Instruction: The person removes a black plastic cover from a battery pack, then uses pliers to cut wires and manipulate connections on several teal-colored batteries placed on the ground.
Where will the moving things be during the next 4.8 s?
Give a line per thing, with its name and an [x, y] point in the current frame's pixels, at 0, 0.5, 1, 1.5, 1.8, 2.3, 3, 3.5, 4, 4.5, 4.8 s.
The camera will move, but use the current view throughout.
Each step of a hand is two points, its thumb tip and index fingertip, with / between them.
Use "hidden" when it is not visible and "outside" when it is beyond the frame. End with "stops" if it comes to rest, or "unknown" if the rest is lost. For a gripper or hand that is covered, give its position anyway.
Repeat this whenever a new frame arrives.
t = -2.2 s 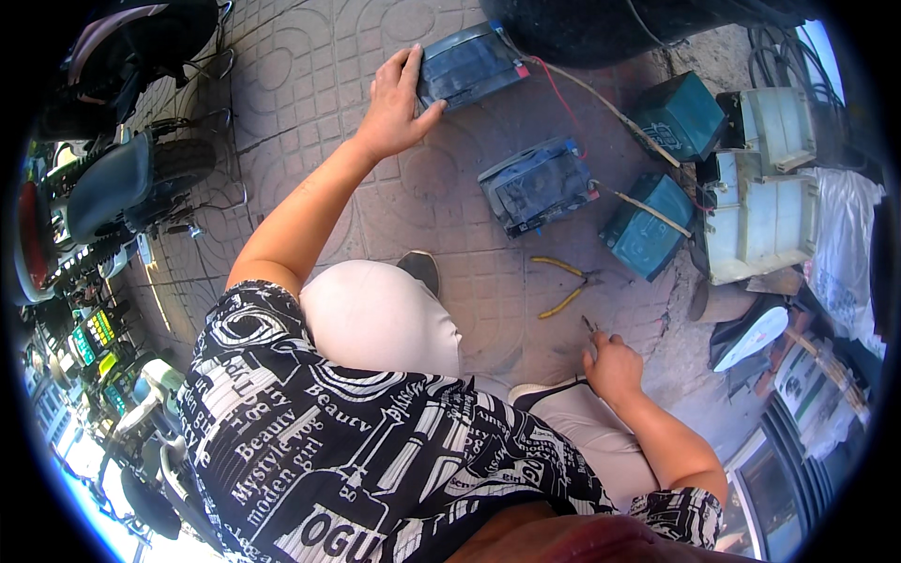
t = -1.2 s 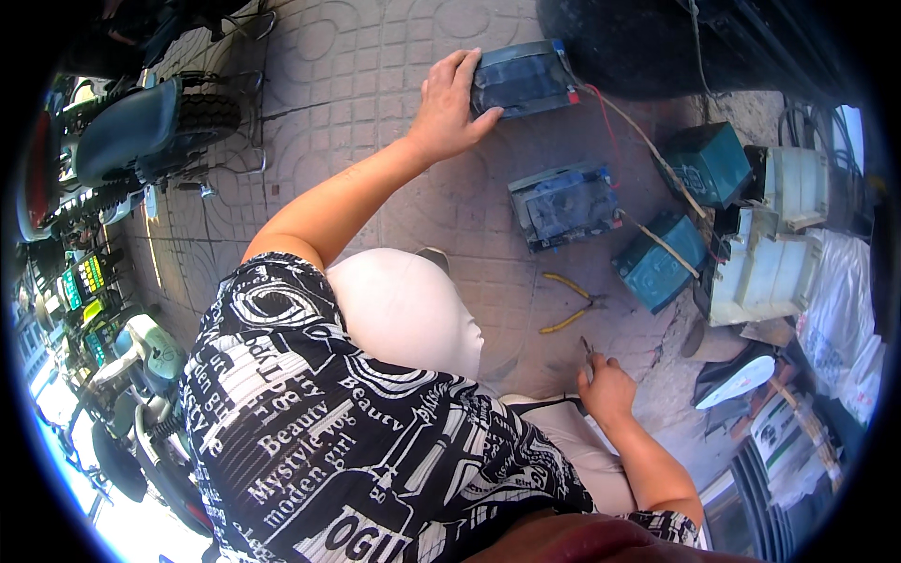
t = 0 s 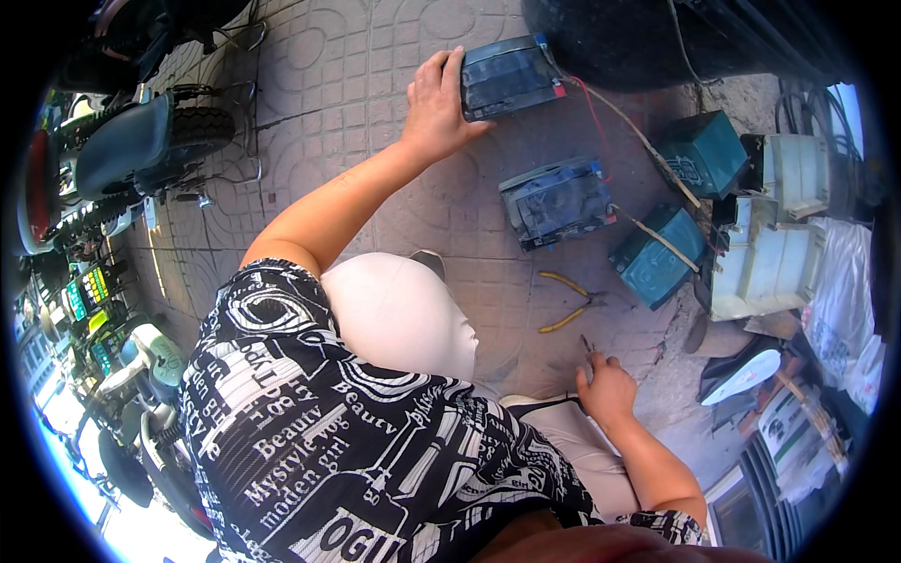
left hand: [485, 121]/[460, 48] [485, 117]/[458, 46] [488, 116]/[461, 46] [490, 113]/[462, 44] [489, 113]/[462, 46] [485, 115]/[459, 47] [479, 114]/[457, 47] [480, 117]/[458, 50] [479, 115]/[456, 47] [479, 109]/[452, 41] [475, 105]/[450, 36]

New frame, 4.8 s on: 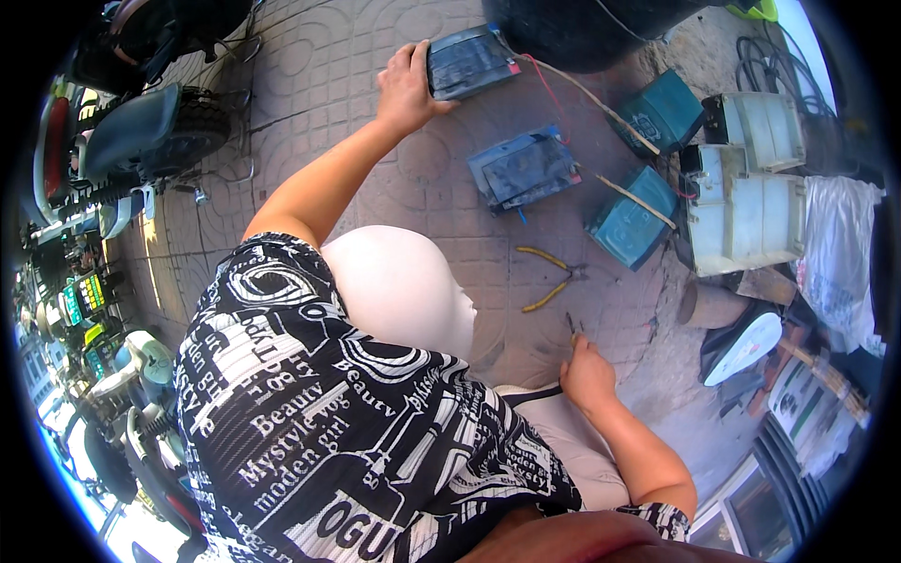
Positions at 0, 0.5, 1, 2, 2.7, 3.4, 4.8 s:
teal battery with dark top: [470, 62] [476, 66] [476, 65] [480, 84] [457, 59] stops
teal battery with dark top: [522, 169] [522, 169] [522, 169] [522, 169] [522, 169] [522, 169] [449, 158]
yellow-handled screwdriver: [574, 334] [575, 335] [574, 334] [574, 333] [573, 333] [572, 335] [593, 344]
left hand: [451, 102]/[426, 41] [457, 105]/[429, 44] [459, 105]/[431, 43] [459, 130]/[448, 70] [434, 95]/[417, 32] [504, 176]/[481, 105] [393, 182]/[450, 120]
right hand: [566, 364]/[581, 338] [565, 366]/[582, 340] [564, 364]/[581, 340] [562, 363]/[580, 339] [559, 363]/[577, 338] [557, 368]/[576, 339] [603, 360]/[604, 350]

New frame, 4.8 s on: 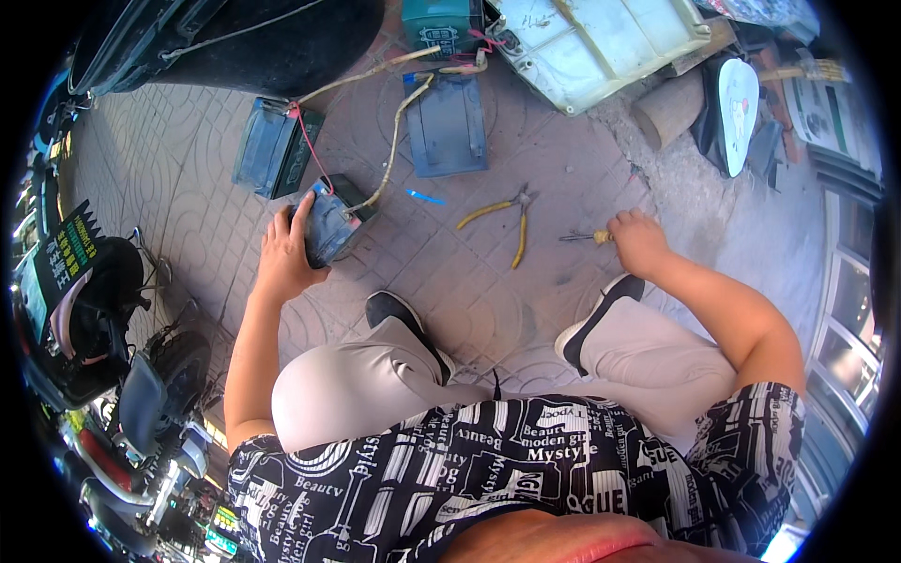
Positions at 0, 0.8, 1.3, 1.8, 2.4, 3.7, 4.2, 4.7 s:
teal battery with dark top: [332, 221] [289, 210] stops
teal battery with dark top: [448, 125] [448, 125] [448, 125] [421, 137] [426, 172] [427, 190] stops
yellow-handled pliers: [510, 215] [514, 213] [545, 168] [505, 151] [482, 238] [520, 139] [528, 165] [520, 156]
left hand: [322, 272]/[309, 193] [443, 123]/[418, 114] [446, 142]/[422, 159] [428, 113]/[382, 76] [455, 123]/[453, 103] [477, 118]/[470, 118] stops
right hand: [623, 241]/[616, 232] [525, 235]/[542, 228] [553, 187]/[560, 207] [509, 152]/[520, 168] [486, 217]/[470, 223] [556, 123]/[570, 157] [549, 135]/[564, 163] [541, 167]/[548, 154]

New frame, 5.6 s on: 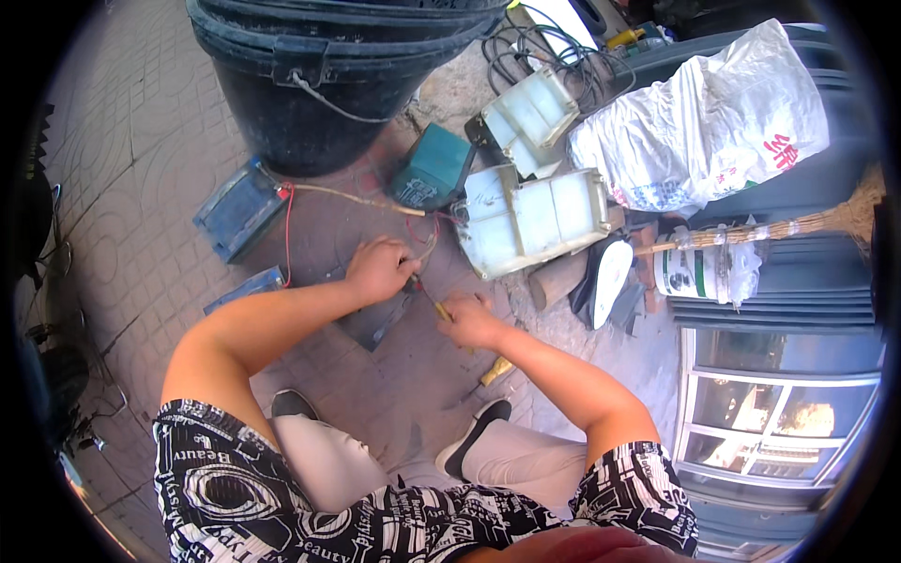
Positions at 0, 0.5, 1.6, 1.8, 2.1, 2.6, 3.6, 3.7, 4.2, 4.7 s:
yellow-handled pliers: [436, 305] [428, 313] [452, 310] [452, 321] [452, 334] [455, 326] [447, 305] [439, 310] [447, 304] [451, 295]
left hand: [416, 265]/[407, 266] [417, 269]/[409, 266] [415, 262]/[408, 260] [411, 264]/[406, 261] [416, 262]/[408, 260] [430, 263]/[424, 261] stops
right hand: [436, 326]/[443, 321] [426, 307]/[420, 323] [449, 292]/[443, 306] [438, 318]/[429, 318] [445, 338]/[429, 336] [449, 346]/[456, 331] [444, 321]/[442, 309] [437, 328]/[428, 321] [451, 326]/[451, 307] [467, 319]/[467, 295]

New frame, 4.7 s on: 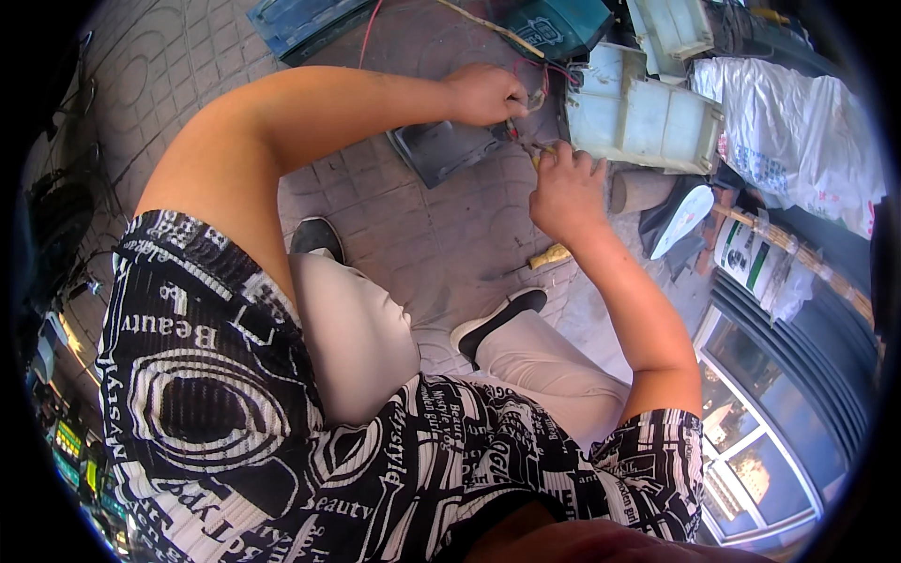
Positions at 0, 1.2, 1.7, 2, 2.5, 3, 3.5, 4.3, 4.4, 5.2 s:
yellow-handled pliers: [535, 155] [538, 145] [535, 154] [536, 161] [534, 162] [541, 148] [540, 141] [538, 137] [543, 139] [529, 169]
left hand: [523, 113]/[517, 109] [521, 111]/[518, 108] [524, 116]/[515, 113] [524, 115]/[513, 112] [524, 111]/[515, 108] [524, 111]/[517, 108] [527, 111]/[519, 107] [531, 118]/[525, 100] [517, 126]/[516, 87] [484, 140]/[486, 74]
right hand: [544, 187]/[552, 161] [558, 168]/[559, 147] [544, 175]/[557, 159] [528, 180]/[542, 180] [527, 182]/[537, 174] [560, 164]/[562, 150] [560, 156]/[567, 142] [558, 158]/[563, 140] [559, 154]/[565, 142] [514, 165]/[521, 171]

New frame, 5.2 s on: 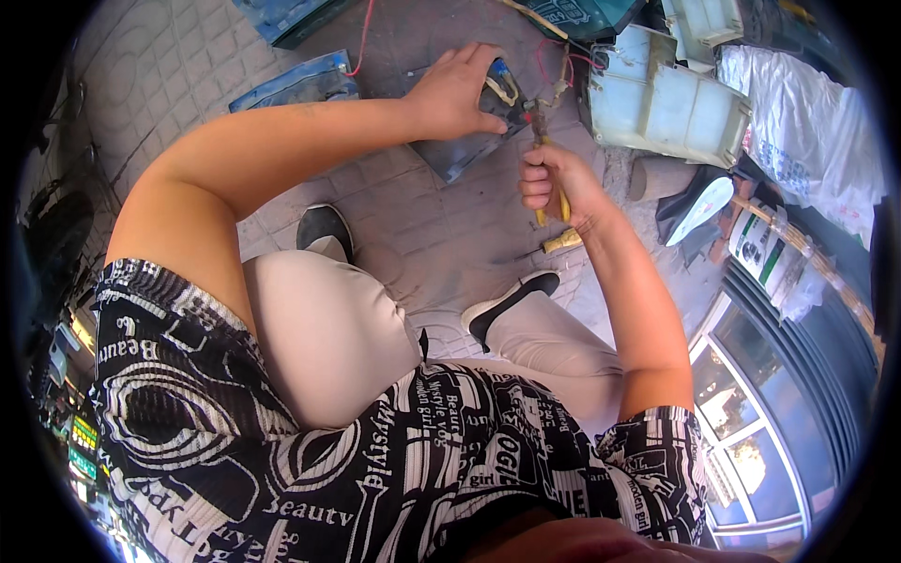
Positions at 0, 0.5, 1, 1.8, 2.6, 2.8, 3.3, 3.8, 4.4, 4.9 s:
yellow-handled pliers: [545, 156] [528, 159] [548, 137] [545, 142] [532, 168] [538, 152] [559, 230] [575, 135] [562, 67] [545, 76]
left hand: [497, 124]/[499, 52] [493, 119]/[496, 50] [492, 122]/[495, 52] [494, 123]/[497, 53] [491, 125]/[496, 55] [489, 127]/[494, 58] [486, 133]/[522, 75] [503, 132]/[503, 109] [504, 122]/[487, 106] [498, 134]/[497, 97]
right hand: [529, 152]/[536, 158] [546, 149]/[537, 155] [550, 151]/[557, 137] [525, 144]/[533, 157] [541, 144]/[540, 162] [523, 128]/[534, 140] [549, 235]/[548, 236] [587, 145]/[590, 134] [568, 89]/[547, 61] [553, 80]/[542, 65]

